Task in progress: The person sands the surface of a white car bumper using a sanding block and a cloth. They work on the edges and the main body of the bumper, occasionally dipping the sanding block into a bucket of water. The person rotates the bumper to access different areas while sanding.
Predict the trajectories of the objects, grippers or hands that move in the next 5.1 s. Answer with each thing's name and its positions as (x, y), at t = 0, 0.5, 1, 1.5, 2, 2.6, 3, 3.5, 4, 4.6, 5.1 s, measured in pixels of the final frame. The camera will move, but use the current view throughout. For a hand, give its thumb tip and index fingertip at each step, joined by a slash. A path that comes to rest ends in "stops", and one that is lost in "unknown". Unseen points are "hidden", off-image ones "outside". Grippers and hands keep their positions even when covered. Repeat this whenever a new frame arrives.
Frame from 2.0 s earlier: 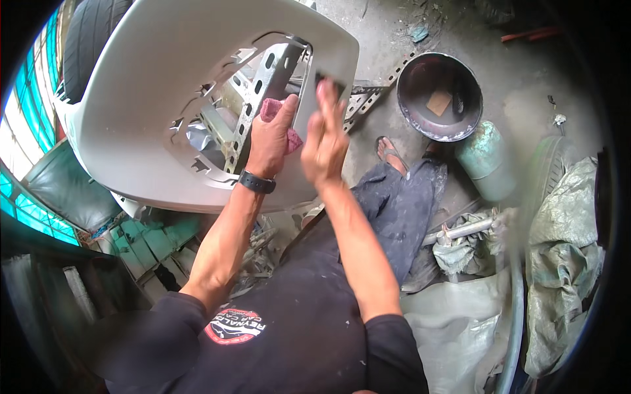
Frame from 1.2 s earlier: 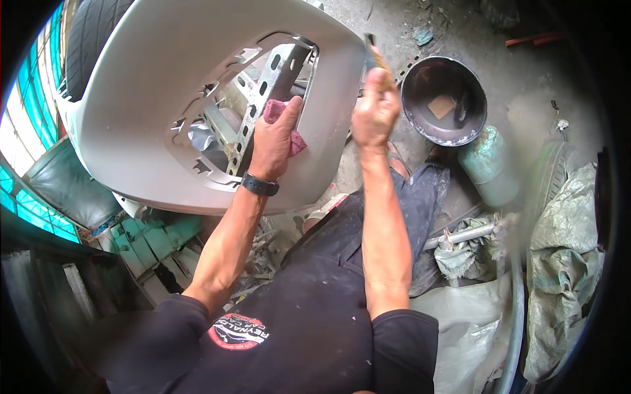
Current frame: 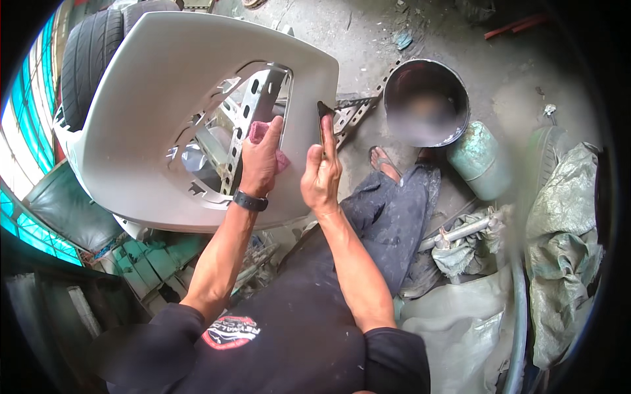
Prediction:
dark sandpaper-wrapped sanding block: (324, 118) (336, 62) (330, 99) (328, 100) (335, 61) (387, 83) (335, 128) (344, 62) (319, 70) (308, 59) (293, 62)
right hand: (319, 139)/(326, 112) (328, 77)/(340, 59) (323, 118)/(335, 94) (317, 127)/(330, 100) (325, 83)/(337, 63) (385, 89)/(387, 76) (316, 144)/(329, 122) (325, 73)/(340, 53) (280, 88)/(300, 61) (271, 79)/(289, 52) (260, 90)/(273, 60)

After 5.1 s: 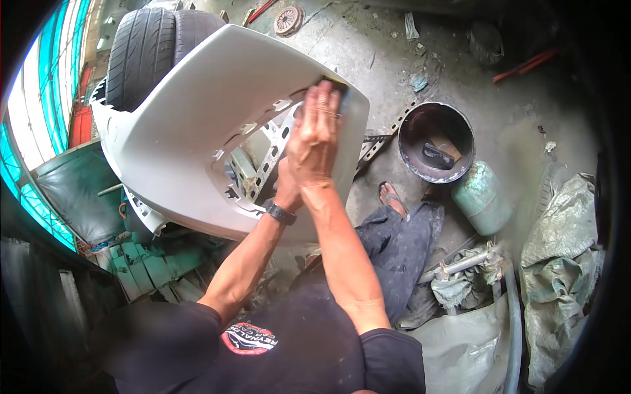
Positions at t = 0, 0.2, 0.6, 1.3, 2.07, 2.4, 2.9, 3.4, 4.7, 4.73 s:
dark sandpaper-wrapped sanding block: (333, 95) (359, 97) (352, 86) (349, 131) (337, 173) (336, 164) (403, 153) (360, 234) (338, 160) (346, 144)
pink cloth: (298, 158) (298, 158) (299, 160) (299, 163) (301, 164) (300, 162) (298, 156) (342, 246) (302, 189) (302, 189)
left hand: (312, 149)/(313, 151) (317, 152)/(317, 154) (316, 150)/(317, 156) (314, 148)/(317, 157) (314, 144)/(317, 154) (311, 145)/(314, 154) (302, 146)/(306, 148) (359, 239)/(359, 237) (304, 169)/(311, 173) (306, 168)/(312, 171)
right hand: (302, 114)/(317, 90) (333, 100)/(346, 88) (328, 92)/(340, 76) (324, 147)/(340, 125) (328, 178)/(333, 157) (324, 184)/(322, 162) (422, 153)/(428, 147) (378, 240)/(374, 219) (336, 181)/(328, 155) (337, 175)/(331, 149)

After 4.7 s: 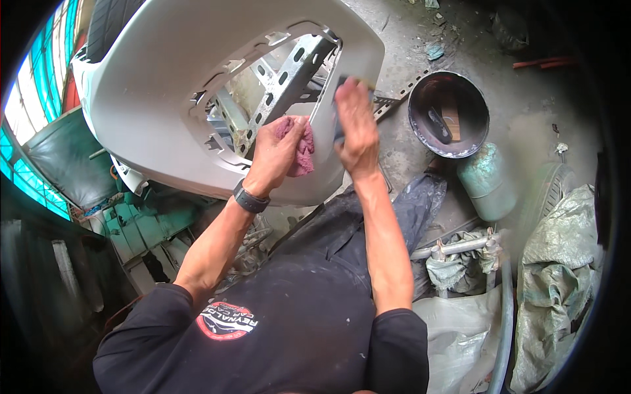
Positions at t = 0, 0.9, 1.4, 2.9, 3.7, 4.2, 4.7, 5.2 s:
dark sandpaper-wrapped sanding block: (350, 97) (330, 151) (346, 113) (351, 111) (344, 142) (351, 119) (354, 110) (335, 150)
left hand: (302, 120)/(309, 125) (301, 114)/(309, 124) (303, 115)/(306, 132) (302, 113)/(304, 133) stops
right hand: (338, 132)/(332, 100) (329, 157)/(319, 133) (337, 133)/(340, 106) (333, 123)/(355, 102) (336, 138)/(352, 119) (339, 120)/(355, 104) (341, 113)/(361, 95) (323, 145)/(345, 122)

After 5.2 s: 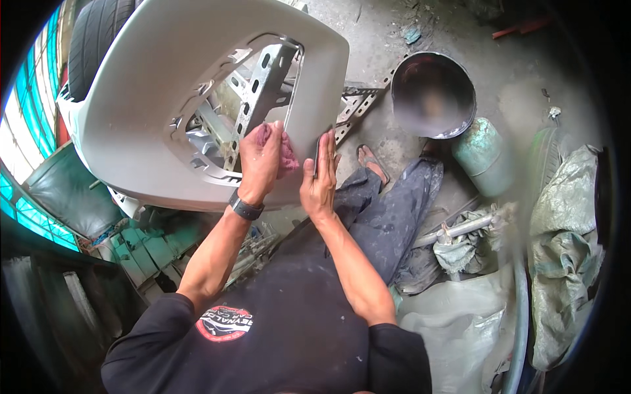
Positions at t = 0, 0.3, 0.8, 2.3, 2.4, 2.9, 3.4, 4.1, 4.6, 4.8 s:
dark sandpaper-wrapped sanding block: (320, 150) (325, 124) (321, 134) (311, 134) (333, 74) (316, 103) (315, 143) (329, 121) (327, 114) (333, 84)
right hand: (307, 146)/(327, 120) (311, 123)/(329, 97) (308, 132)/(330, 107) (310, 139)/(300, 111) (321, 110)/(314, 77) (316, 120)/(301, 89) (313, 151)/(307, 120) (317, 122)/(334, 96) (319, 112)/(334, 86) (322, 88)/(336, 63)

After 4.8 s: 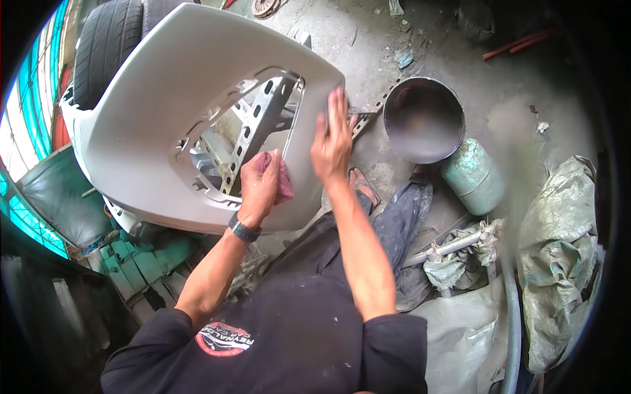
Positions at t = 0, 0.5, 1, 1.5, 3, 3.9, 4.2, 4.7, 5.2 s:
dark sandpaper-wrapped sanding block: (330, 110) (308, 119) (345, 85) (349, 108) (340, 115) (324, 132) (313, 171) (317, 128) (313, 173)
right hand: (320, 114)/(334, 90) (299, 131)/(305, 99) (335, 102)/(343, 79) (338, 129)/(335, 91) (326, 141)/(331, 107) (317, 155)/(315, 122) (313, 179)/(300, 155) (308, 158)/(297, 133) (306, 183)/(308, 158)

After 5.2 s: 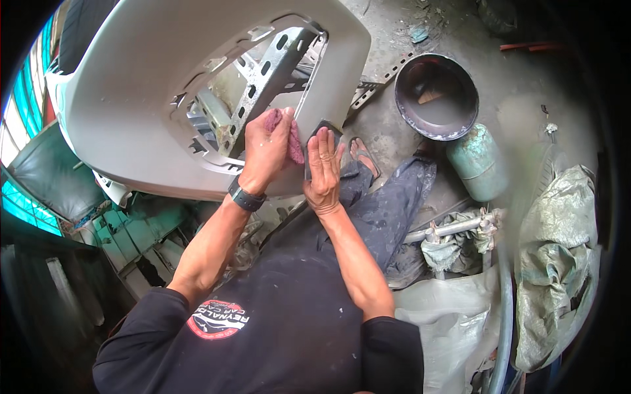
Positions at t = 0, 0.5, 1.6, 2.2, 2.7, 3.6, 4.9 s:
dark sandpaper-wrapped sanding block: (322, 141) (340, 100) (363, 44) (342, 110) (369, 71) (356, 79) (344, 106)
right hand: (313, 151)/(319, 124) (320, 120)/(339, 96) (340, 62)/(357, 43) (339, 98)/(349, 80) (346, 85)/(358, 64) (335, 96)/(350, 70) (324, 118)/(337, 92)

